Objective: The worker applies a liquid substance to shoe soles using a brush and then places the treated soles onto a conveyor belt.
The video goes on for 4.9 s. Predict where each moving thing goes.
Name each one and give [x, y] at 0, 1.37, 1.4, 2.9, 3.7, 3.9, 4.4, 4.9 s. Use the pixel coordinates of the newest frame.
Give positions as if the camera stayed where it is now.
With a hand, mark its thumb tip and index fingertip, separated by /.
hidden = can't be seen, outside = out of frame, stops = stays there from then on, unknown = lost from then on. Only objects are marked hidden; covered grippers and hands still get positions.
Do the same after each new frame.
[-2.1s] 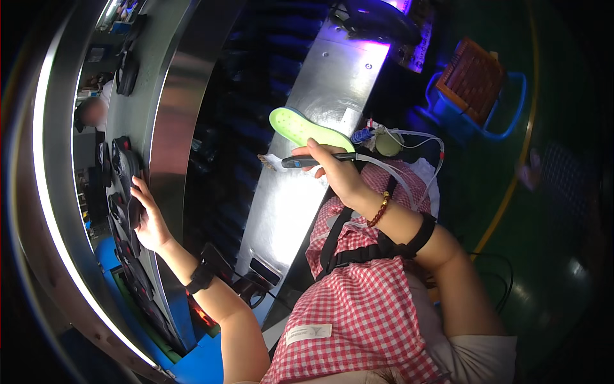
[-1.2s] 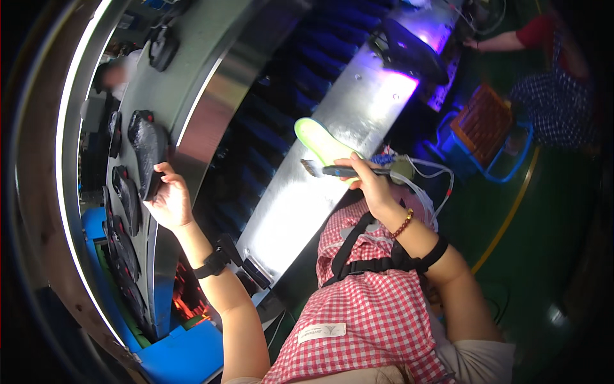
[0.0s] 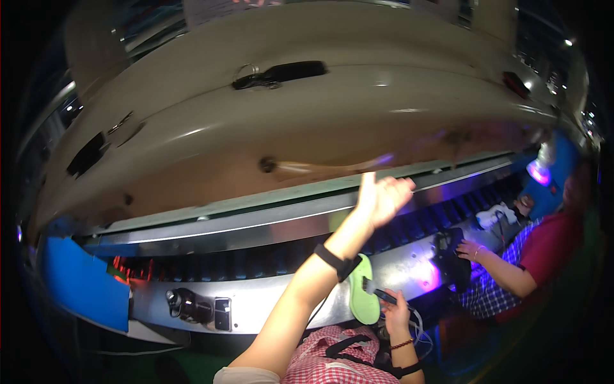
glue brush with tube: [383, 295] [369, 287] [370, 288] [360, 290] [365, 290] [366, 291] [378, 292] [376, 294]
black shoe sole: hidden [214, 185] [217, 183] [355, 132] stops
black shoe sole: hidden hidden hidden [309, 113] [312, 134] [311, 147] [318, 165] [318, 161]
left hand: [372, 165]/[397, 178] [225, 192]/[194, 188] [226, 193]/[194, 188] [278, 131]/[281, 109] [273, 154]/[268, 152] [262, 178]/[262, 174] [285, 199]/[281, 202] [397, 356]/[390, 361]
right hand: [401, 292]/[387, 291] [386, 279]/[371, 282] [386, 279]/[371, 283] [372, 284]/[356, 286] [376, 282]/[361, 287] [377, 284]/[362, 288] [393, 287]/[379, 289] [392, 288]/[377, 290]

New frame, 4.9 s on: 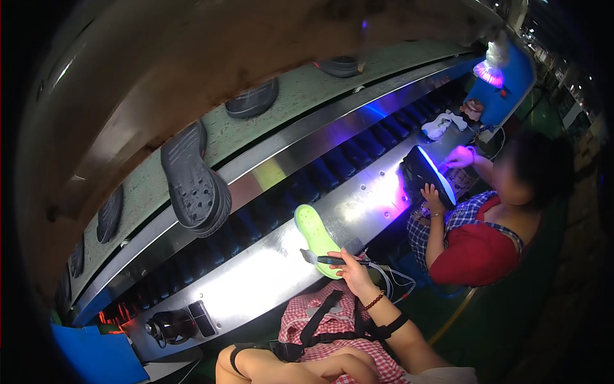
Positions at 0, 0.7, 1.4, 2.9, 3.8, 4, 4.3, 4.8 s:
glue brush with tube: [329, 260] [333, 264] [335, 264] [336, 249] [273, 265] [268, 262] [261, 258] [256, 266]
black shoe sole: [194, 180] [194, 180] [194, 180] [191, 235] [246, 295] [250, 296] [249, 299] [257, 295]
left hand: outside outside outside [187, 266]/[184, 245] [212, 294]/[260, 267] [213, 291]/[260, 265] [212, 295]/[259, 268] [222, 292]/[258, 268]
right hand: [344, 250]/[329, 255] [348, 255]/[334, 258] [350, 255]/[335, 258] [353, 243]/[340, 243] [273, 270]/[265, 259] [269, 266]/[262, 256] [260, 264]/[251, 252] [249, 271]/[245, 262]

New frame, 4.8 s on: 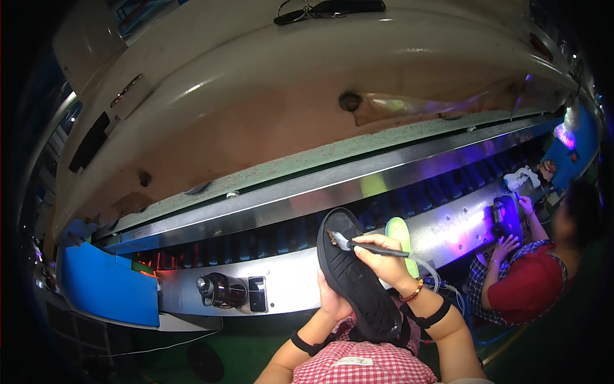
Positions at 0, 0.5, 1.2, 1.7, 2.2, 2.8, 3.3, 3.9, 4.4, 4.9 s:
glue brush with tube: [366, 248] [377, 313] [377, 271] [373, 296] [381, 287] [390, 287] [378, 293] [396, 311] [402, 308] [410, 290]
black shoe sole: [357, 274] [335, 266] [353, 270] [337, 255] [306, 245] [299, 238] [315, 224] [364, 240] [374, 274] [367, 271]
left hand: [317, 267]/[358, 254] [302, 265]/[338, 253] [302, 262]/[347, 248] [280, 260]/[341, 237] [257, 264]/[318, 230] [241, 254]/[296, 217] [283, 282]/[328, 236] [329, 276]/[355, 256] [350, 287]/[366, 280] [317, 282]/[336, 277]
right hand: [358, 250]/[357, 241] [371, 317]/[366, 311] [366, 281]/[360, 271] [364, 308]/[357, 298] [373, 297]/[368, 288] [385, 300]/[379, 289] [378, 299]/[371, 289] [391, 322]/[376, 319] [406, 315]/[388, 314] [410, 302]/[400, 298]

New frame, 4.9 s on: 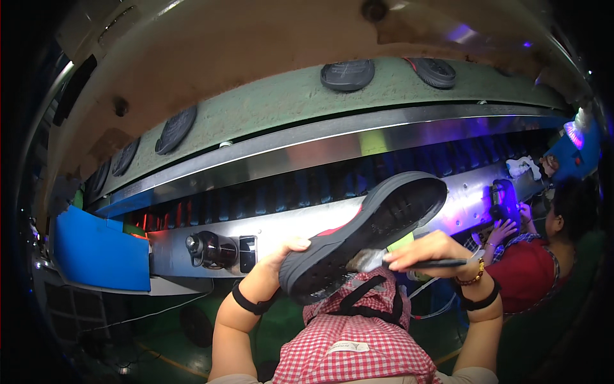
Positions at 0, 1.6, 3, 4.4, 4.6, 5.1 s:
glue brush with tube: [408, 261] [381, 239] [389, 271] [375, 274] [370, 265] [384, 277]
black shoe sole: [365, 235] [335, 241] [294, 217] [332, 173] [343, 171] [384, 211]
left hand: [308, 245]/[329, 240] [290, 223]/[341, 210] [237, 239]/[296, 177] [296, 219]/[342, 198] [293, 223]/[337, 202] [329, 224]/[354, 218]
right hand: [407, 275]/[396, 269] [372, 247]/[366, 237] [378, 281]/[371, 273] [363, 280]/[356, 266] [363, 275]/[356, 264] [378, 288]/[369, 280]

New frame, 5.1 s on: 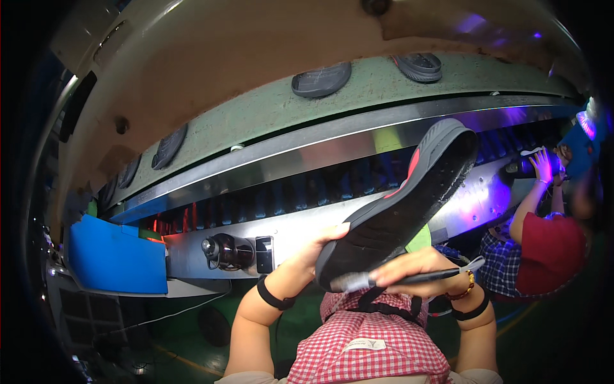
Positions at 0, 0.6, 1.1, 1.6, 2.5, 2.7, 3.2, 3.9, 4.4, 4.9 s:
glue brush with tube: [398, 279] [414, 278] [435, 274] [449, 246] [400, 220] [413, 215] [408, 234] [388, 238] [386, 258] [418, 244]
black shoe sole: [398, 211] [392, 237] [382, 244] [379, 239] [380, 221] [375, 220] [379, 222] [372, 235] [361, 223] [364, 231]
left hand: [342, 226]/[368, 218] [357, 231]/[376, 237] [350, 243]/[363, 247] [341, 246]/[354, 245] [364, 234]/[371, 231] [357, 231]/[369, 232] [343, 227]/[369, 230] [352, 238]/[372, 239] [331, 220]/[361, 223] [338, 230]/[363, 232]
right hand: [392, 291]/[383, 284] [418, 285]/[398, 281] [443, 276]/[422, 276] [448, 257]/[436, 248] [387, 220]/[389, 224] [401, 214]/[400, 219] [406, 237]/[400, 231] [381, 245]/[387, 228] [386, 256]/[376, 249] [432, 235]/[414, 237]

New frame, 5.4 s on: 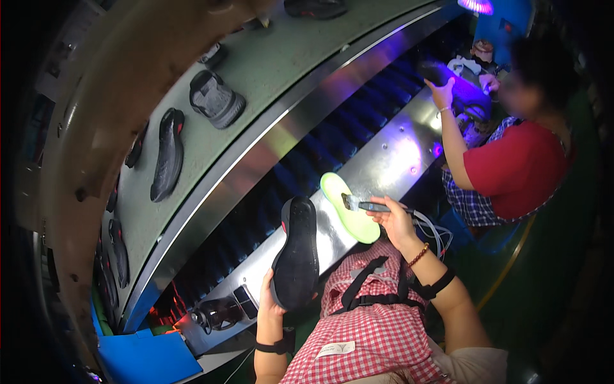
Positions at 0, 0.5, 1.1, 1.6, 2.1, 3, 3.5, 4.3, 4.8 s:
glue brush with tube: [372, 206] [380, 215] [378, 221] [368, 222] [377, 215] [370, 208] [370, 214] [369, 225] [365, 230]
black shoe sole: [296, 252] [288, 140] hidden hidden hidden hidden hidden hidden hidden
black shoe sole: hidden hidden hidden [233, 154] [245, 216] [285, 276] [301, 290] [295, 298] [284, 297]
left hand: [270, 269]/[292, 262] [242, 167]/[273, 149] [266, 104]/[237, 88] [251, 173]/[237, 178] [240, 258]/[273, 213] [291, 289]/[291, 279] [309, 295]/[296, 291] [300, 297]/[283, 293] [290, 298]/[278, 295]
right hand: [388, 197]/[373, 200] [394, 209]/[382, 210] [393, 211]/[380, 215] [379, 215]/[371, 214] [377, 220]/[378, 210] [370, 211]/[368, 201] [374, 215]/[369, 206] [370, 225]/[365, 218] [362, 233]/[355, 227]

